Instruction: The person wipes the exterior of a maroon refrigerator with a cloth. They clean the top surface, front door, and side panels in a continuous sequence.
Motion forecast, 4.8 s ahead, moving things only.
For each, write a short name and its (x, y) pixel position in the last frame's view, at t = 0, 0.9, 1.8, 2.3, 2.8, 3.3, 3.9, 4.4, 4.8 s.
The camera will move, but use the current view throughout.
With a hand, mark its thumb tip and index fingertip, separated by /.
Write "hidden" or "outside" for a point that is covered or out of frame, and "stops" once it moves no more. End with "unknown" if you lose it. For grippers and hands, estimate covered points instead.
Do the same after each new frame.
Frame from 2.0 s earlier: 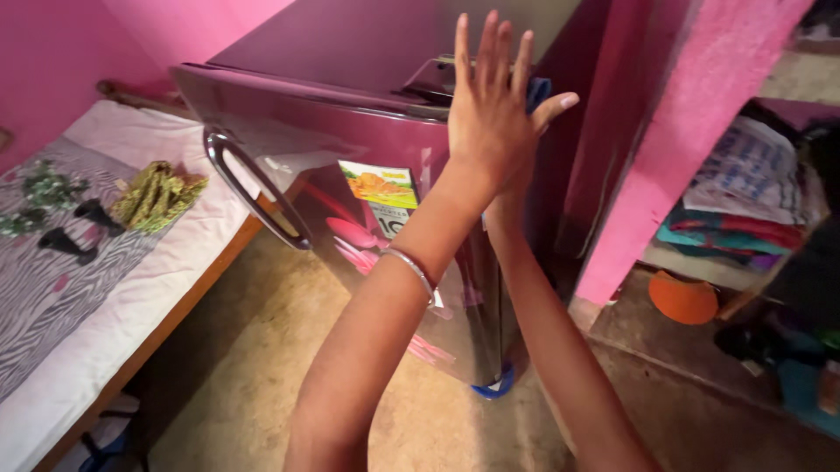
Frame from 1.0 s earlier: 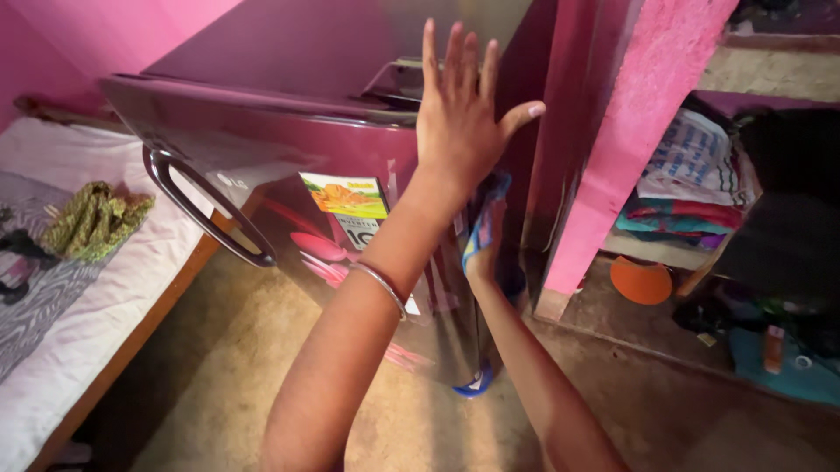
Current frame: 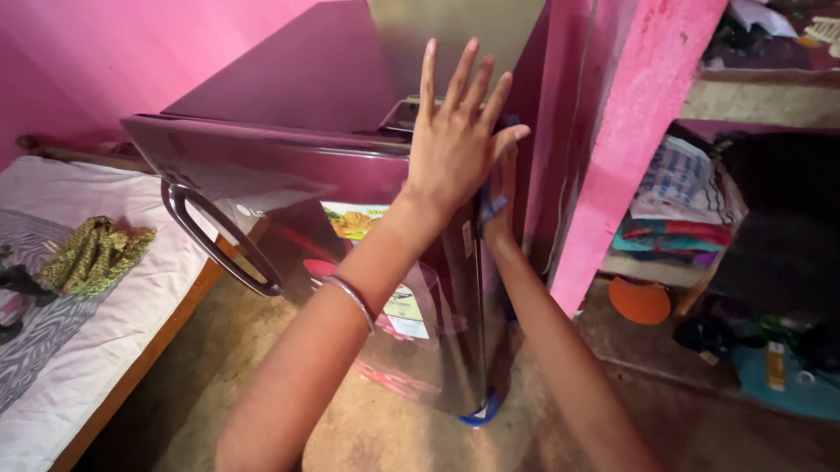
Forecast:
blue and pink cleaning cloth: (493, 190) (471, 241) (481, 228) (483, 123) (497, 92) (491, 107) (518, 94) (539, 67) (534, 48)
left hand: (526, 132)/(504, 73) (520, 132)/(478, 69) (526, 138)/(475, 68) (526, 130)/(472, 68) (524, 126)/(462, 85) (545, 125)/(478, 76) (547, 112)/(486, 72) (552, 112)/(500, 73) (557, 113)/(501, 79)
right hand: (496, 162)/(509, 136) (483, 216)/(493, 194) (497, 205)/(490, 184) (487, 123)/(475, 100) (515, 76)/(494, 62) (496, 111)/(479, 93) (520, 93)/(500, 90) (551, 59)/(528, 59) (545, 26)/(529, 30)

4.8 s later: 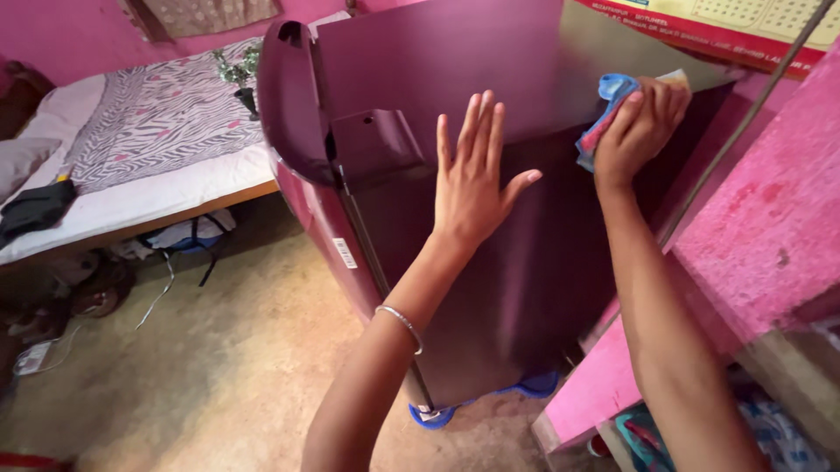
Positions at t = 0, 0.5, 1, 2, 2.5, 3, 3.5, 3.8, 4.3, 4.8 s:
blue and pink cleaning cloth: (617, 108) (520, 169) (476, 241) (417, 229) (377, 225) (362, 193) (369, 227) (372, 249) (386, 298) (387, 236)
left hand: (541, 174)/(495, 104) (489, 209)/(480, 158) (428, 192)/(397, 143) (373, 272)/(362, 237) (340, 285)/(325, 246) (344, 248)/(323, 209) (356, 276)/(335, 242) (361, 295)/(341, 262) (380, 333)/(362, 303) (375, 283)/(353, 251)
right hand: (637, 90)/(631, 87) (462, 181)/(490, 152) (455, 279)/(442, 247) (382, 254)/(379, 226) (360, 244)/(341, 233) (338, 211)/(326, 179) (348, 243)/(339, 215) (349, 264)/(342, 239) (366, 310)/(358, 289) (364, 252)/(360, 223)

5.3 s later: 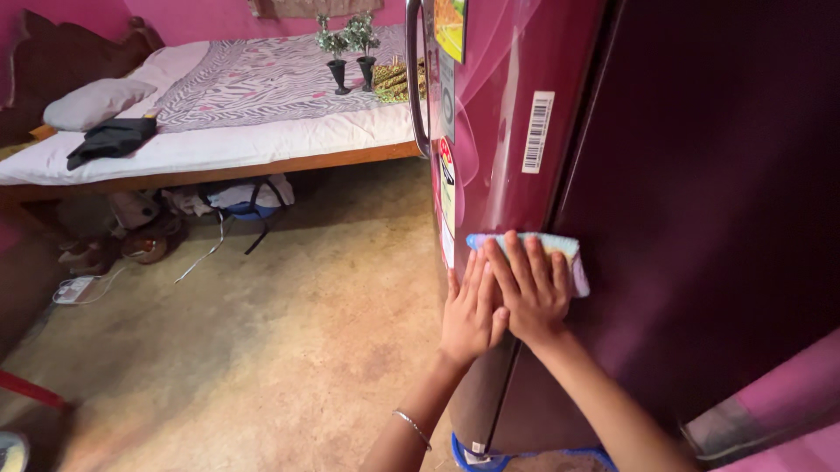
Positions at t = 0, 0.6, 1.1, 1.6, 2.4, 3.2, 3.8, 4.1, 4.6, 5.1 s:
blue and pink cleaning cloth: (532, 257) (516, 300) (533, 275) (596, 209) (561, 310) (786, 223) (589, 305) (571, 266) (555, 275) (548, 350)
left hand: (504, 305)/(488, 261) (497, 343)/(479, 303) (520, 323)/(498, 277) (558, 261)/(554, 216) (538, 353)/(525, 317) (716, 283)/(755, 229) (556, 350)/(561, 304) (531, 310)/(530, 266) (522, 313)/(518, 273) (522, 382)/(517, 351)
right hand: (496, 274)/(493, 242) (490, 312)/(480, 288) (499, 295)/(494, 267) (552, 230)/(567, 188) (532, 329)/(528, 302) (716, 281)/(786, 211) (550, 312)/(573, 287) (530, 281)/(546, 249) (520, 283)/(531, 258) (522, 355)/(526, 337)

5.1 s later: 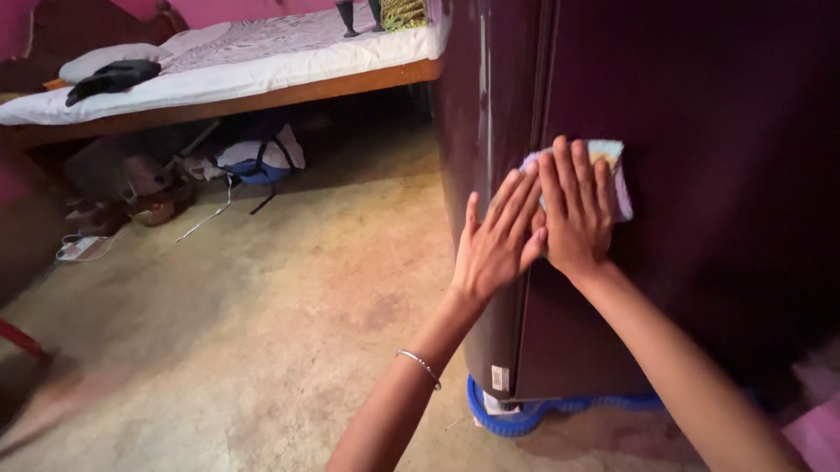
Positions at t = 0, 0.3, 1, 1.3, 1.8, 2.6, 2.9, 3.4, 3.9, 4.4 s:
blue and pink cleaning cloth: (580, 174) (559, 141) (526, 66) (529, 95) (506, 214) (517, 78) (520, 93) (576, 115) (645, 139) (730, 161)
left hand: (545, 225)/(537, 176) (540, 203)/(527, 149) (497, 123)/(470, 67) (501, 160)/(476, 106) (498, 264)/(463, 222) (513, 148)/(461, 103) (523, 159)/(469, 115) (577, 178)/(539, 129) (642, 198)/(624, 149) (708, 220)/(716, 168)
right hand: (545, 194)/(549, 154) (531, 162)/(539, 124) (490, 79)/(491, 26) (496, 111)/(494, 64) (478, 242)/(456, 214) (483, 111)/(465, 82) (488, 121)/(472, 90) (553, 132)/(543, 105) (620, 158)/(621, 129) (690, 186)/(728, 153)

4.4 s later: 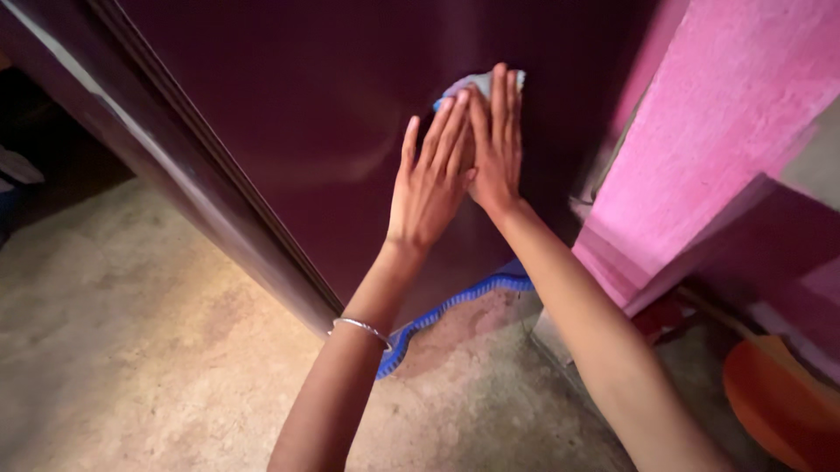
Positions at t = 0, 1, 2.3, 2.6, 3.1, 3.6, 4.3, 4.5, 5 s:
blue and pink cleaning cloth: (478, 94) (417, 44) (490, 209) (430, 185) (479, 104) (545, 105) (522, 221) (492, 224) (497, 97)
left hand: (477, 168)/(464, 108) (427, 155)/(436, 107) (432, 146)/(422, 90) (437, 150)/(427, 88) (435, 157)/(422, 92) (435, 155)/(422, 90) stops
right hand: (455, 129)/(474, 85) (418, 56)/(436, 7) (494, 203)/(524, 188) (425, 181)/(459, 151) (486, 97)/(514, 66) (574, 81)/(605, 71) (537, 213)/(555, 208) (504, 216)/(528, 210) (506, 85)/(538, 58)

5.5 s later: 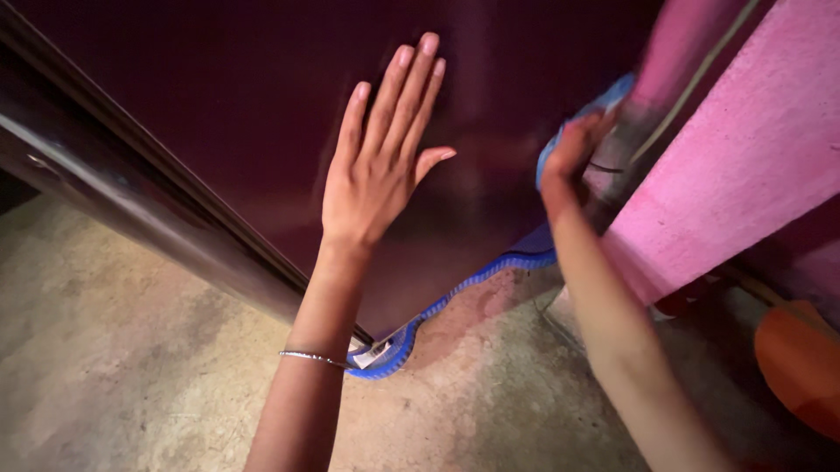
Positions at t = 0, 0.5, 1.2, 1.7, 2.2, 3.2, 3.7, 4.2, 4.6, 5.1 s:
blue and pink cleaning cloth: (580, 125) (510, 173) (606, 63) (493, 215) (448, 239) (433, 217) (430, 292) (507, 105) (326, 208) (238, 153)
left hand: (454, 143)/(432, 64) (456, 147)/(434, 66) (455, 149)/(431, 70) (455, 151)/(432, 76) (460, 151)/(436, 76) (450, 160)/(426, 88) (444, 164)/(421, 88) (442, 180)/(439, 108) (369, 257)/(332, 196) (32, 213)/outside
right hand: (634, 128)/(642, 104) (520, 160)/(549, 143) (622, 69)/(647, 59) (500, 210)/(531, 197) (448, 240)/(464, 202) (382, 242)/(398, 223) (432, 293)/(460, 271) (501, 137)/(537, 97) (345, 227)/(317, 174) (94, 206)/(27, 149)

